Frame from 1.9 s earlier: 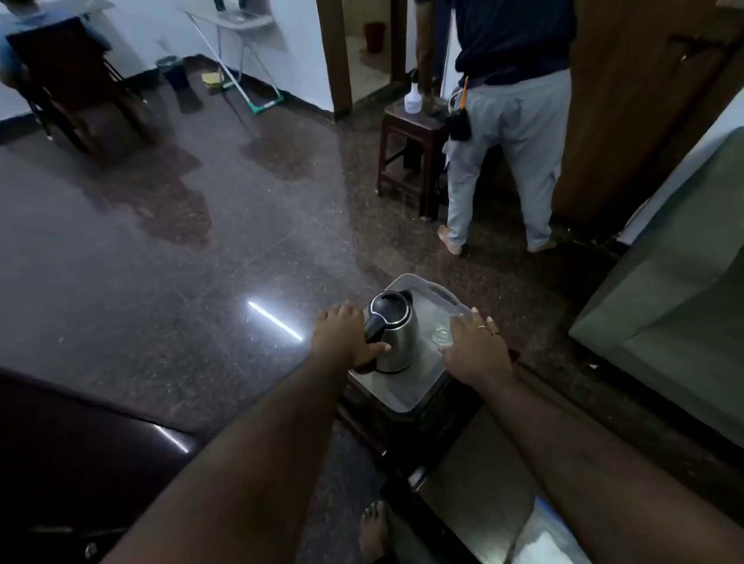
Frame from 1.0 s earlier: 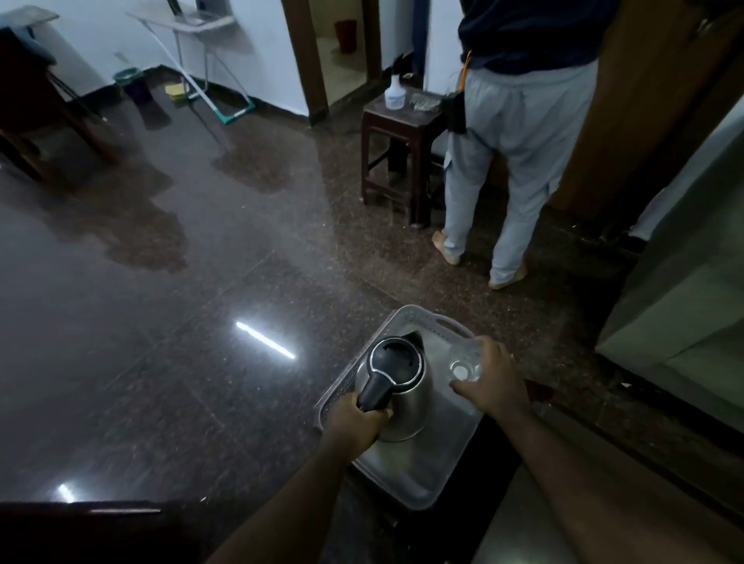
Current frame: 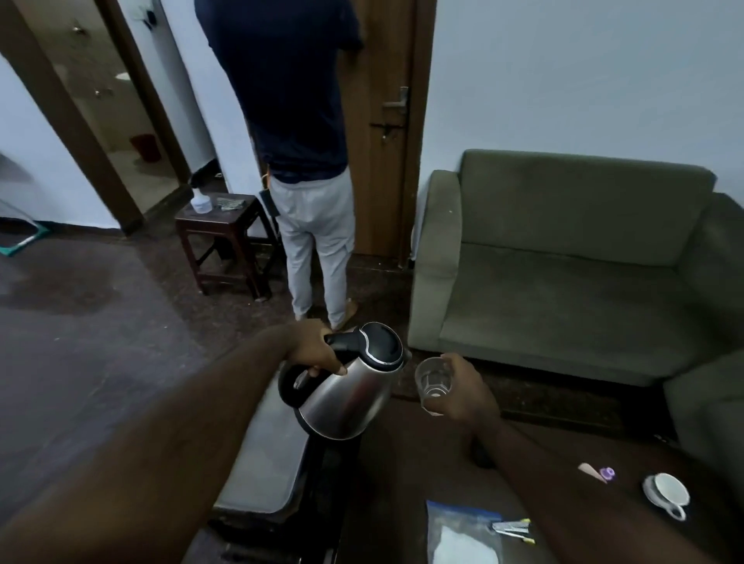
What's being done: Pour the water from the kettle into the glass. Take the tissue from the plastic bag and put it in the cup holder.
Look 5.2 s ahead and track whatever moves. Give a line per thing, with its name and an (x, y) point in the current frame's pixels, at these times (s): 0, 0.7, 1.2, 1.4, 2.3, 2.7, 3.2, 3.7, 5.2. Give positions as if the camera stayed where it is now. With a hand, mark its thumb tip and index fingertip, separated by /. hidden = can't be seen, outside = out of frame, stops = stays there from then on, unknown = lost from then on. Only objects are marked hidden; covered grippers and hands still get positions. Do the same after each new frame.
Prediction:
steel electric kettle: (350, 384) (385, 395) (381, 396) (379, 394) (371, 389) (370, 392) (372, 394) (377, 401) (397, 413)
clear drinking glass: (435, 384) (458, 401) (461, 402) (459, 404) (453, 405) (451, 405) (451, 406) (456, 400) (443, 435)
left hand: (345, 374)/(327, 367) (407, 378)/(385, 365) (404, 375)/(387, 362) (401, 371)/(383, 357) (392, 367)/(378, 351) (390, 370)/(377, 354) (392, 372)/(380, 357) (389, 388)/(363, 383) (405, 426)/(396, 435)
right hand: (424, 408)/(439, 364) (442, 417)/(458, 378) (446, 423)/(460, 387) (446, 428)/(461, 389) (444, 428)/(452, 391) (440, 425)/(453, 388) (437, 428)/(454, 390) (442, 423)/(459, 385) (433, 451)/(451, 423)

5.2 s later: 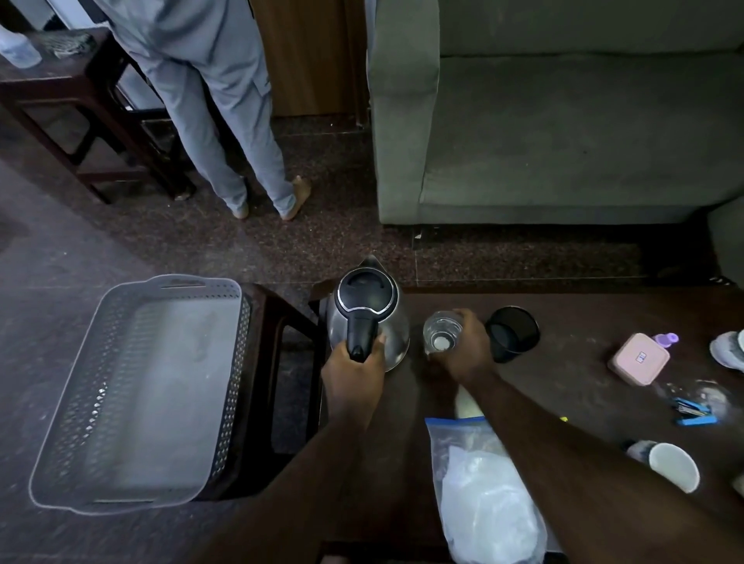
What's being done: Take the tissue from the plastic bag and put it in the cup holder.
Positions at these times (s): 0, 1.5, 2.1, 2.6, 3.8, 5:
steel electric kettle: (367, 316) (370, 331) stops
clear plastic bag with blue zip: (485, 491) (491, 507) (488, 496) (481, 463) (481, 436) (485, 444)
white tissue: (488, 506) (488, 506) (488, 506) (485, 481) (470, 448) (478, 448)
left hand: (381, 336)/(368, 352) (455, 477)/(429, 470) (437, 476)/(431, 464) (440, 429)/(453, 412) (436, 409)/(429, 398) (452, 411)/(450, 399)
right hand: (429, 358)/(451, 315) (482, 443)/(476, 420) (535, 444)/(528, 429) (488, 424)/(491, 408) (511, 403)/(522, 415) (489, 434)/(484, 424)

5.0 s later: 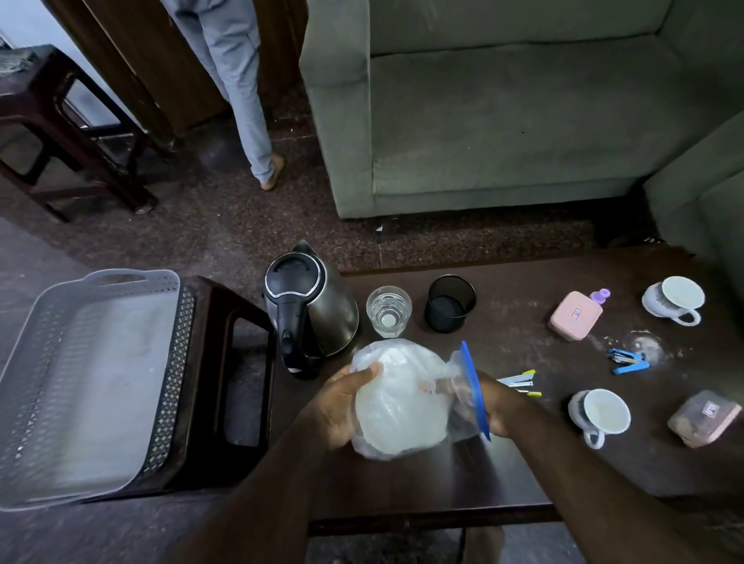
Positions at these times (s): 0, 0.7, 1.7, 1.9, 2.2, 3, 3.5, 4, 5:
white tissue: (401, 398) (527, 377) (460, 343) (470, 338) (474, 319) (473, 282) (446, 285) (454, 294) (454, 294)
left hand: (387, 373)/(390, 365) (374, 389)/(359, 364) (446, 346)/(446, 330) (453, 336)/(449, 322) (446, 311)/(436, 298) (458, 295)/(451, 284) (440, 320)/(447, 314) (444, 293)/(445, 290) (625, 361)/(619, 297)
right hand: (422, 390)/(424, 386) (528, 372)/(532, 361) (480, 345)/(468, 322) (487, 333)/(477, 315) (490, 320)/(480, 302) (493, 268)/(477, 256) (438, 288)/(449, 251) (456, 298)/(479, 258) (650, 398)/(725, 357)

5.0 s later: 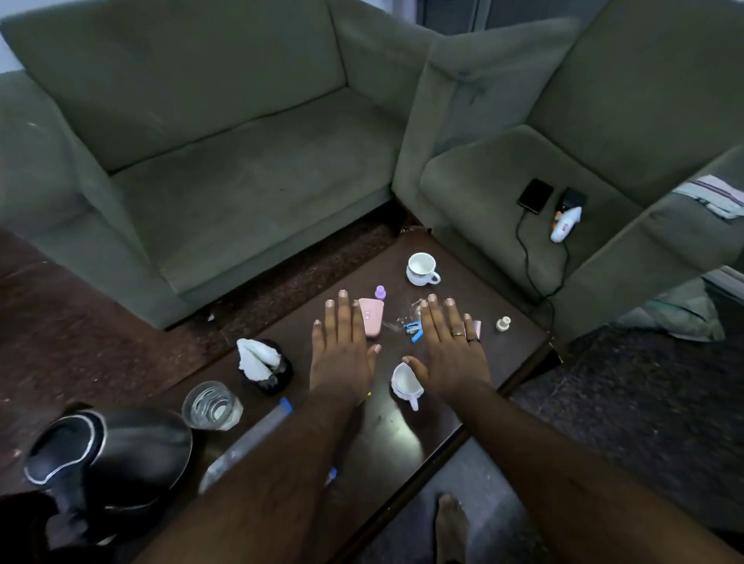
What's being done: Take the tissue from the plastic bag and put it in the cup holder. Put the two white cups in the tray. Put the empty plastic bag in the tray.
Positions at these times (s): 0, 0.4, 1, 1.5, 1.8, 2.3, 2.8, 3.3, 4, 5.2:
white cup: (406, 383) (406, 383) (406, 383) (423, 381) (416, 362) (377, 292) (183, 295) outside outside outside
white cup: (422, 269) (422, 269) (422, 269) (422, 269) (418, 267) (413, 270) (280, 282) outside outside outside
left hand: (375, 345)/(349, 304) (380, 340)/(355, 300) (384, 361)/(355, 318) (430, 399)/(412, 365) (411, 372)/(406, 346) (380, 300)/(367, 278) (177, 321)/(157, 287) outside outside outside
right hand: (406, 360)/(428, 306) (401, 355)/(423, 303) (402, 356)/(422, 306) (431, 324)/(439, 282) (427, 281)/(423, 259) (411, 270)/(408, 261) (255, 296)/(273, 275) outside outside outside

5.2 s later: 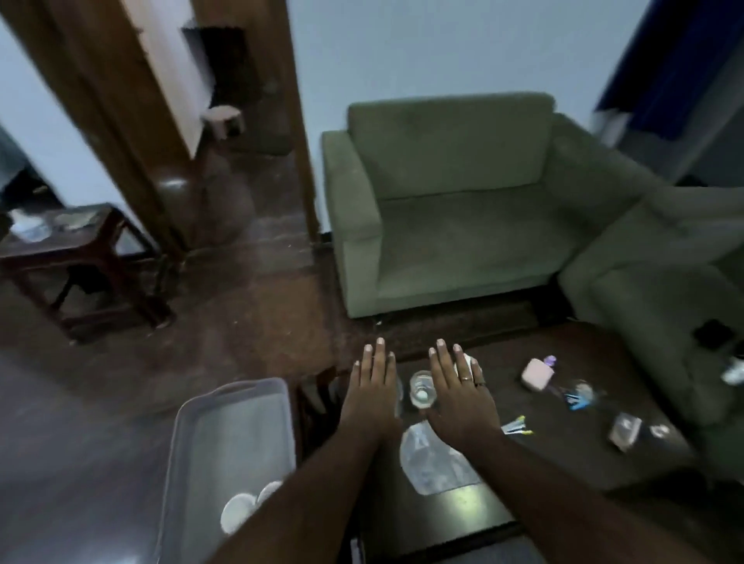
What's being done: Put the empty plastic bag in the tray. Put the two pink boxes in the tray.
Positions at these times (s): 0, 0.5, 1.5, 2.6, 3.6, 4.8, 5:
clear plastic bag with blue zip: (435, 461) (435, 461) (483, 413) (256, 419) (262, 411) hidden hidden
left hand: (404, 401)/(389, 348) (453, 433)/(447, 392) (471, 389)/(469, 388) (236, 465)/(233, 480) (286, 407)/(285, 404) (569, 394)/(567, 361) (558, 389)/(558, 364)
right hand: (426, 417)/(438, 356) (480, 465)/(489, 422) (504, 417)/(498, 411) (233, 386)/(232, 385) (281, 393)/(272, 372) (643, 434)/(663, 435) (635, 431)/(633, 437)

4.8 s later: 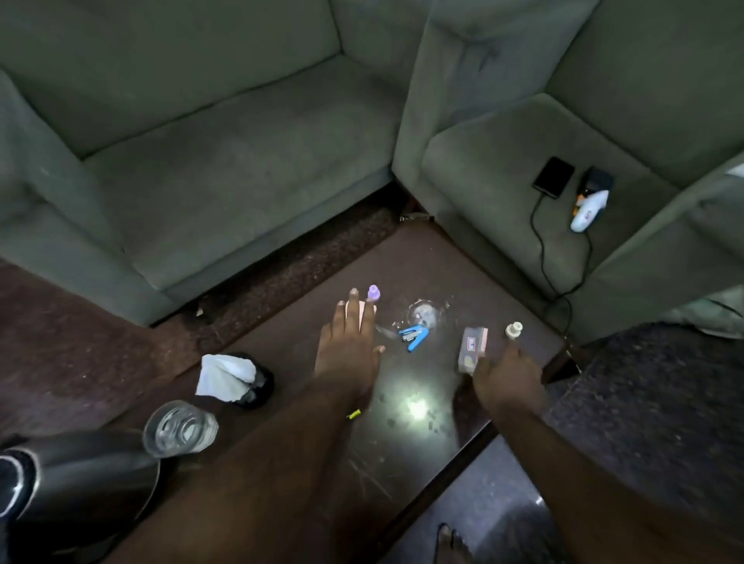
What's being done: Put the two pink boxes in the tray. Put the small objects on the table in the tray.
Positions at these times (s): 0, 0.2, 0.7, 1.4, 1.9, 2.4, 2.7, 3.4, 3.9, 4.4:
pink box: (358, 310) (358, 310) (361, 316) outside outside outside outside outside hidden hidden
clear box with pink lid: (472, 349) (472, 349) (448, 338) (242, 271) outside outside outside outside outside hidden
left hand: (382, 346)/(368, 298) (379, 335)/(374, 299) (366, 342)/(359, 302) outside outside outside outside outside outside (233, 434)/(167, 309)
right hand: (486, 361)/(513, 348) (479, 357)/(483, 361) (426, 347)/(459, 325) (195, 302)/(243, 258) outside outside outside outside (71, 509)/(84, 296) (464, 465)/(509, 328)

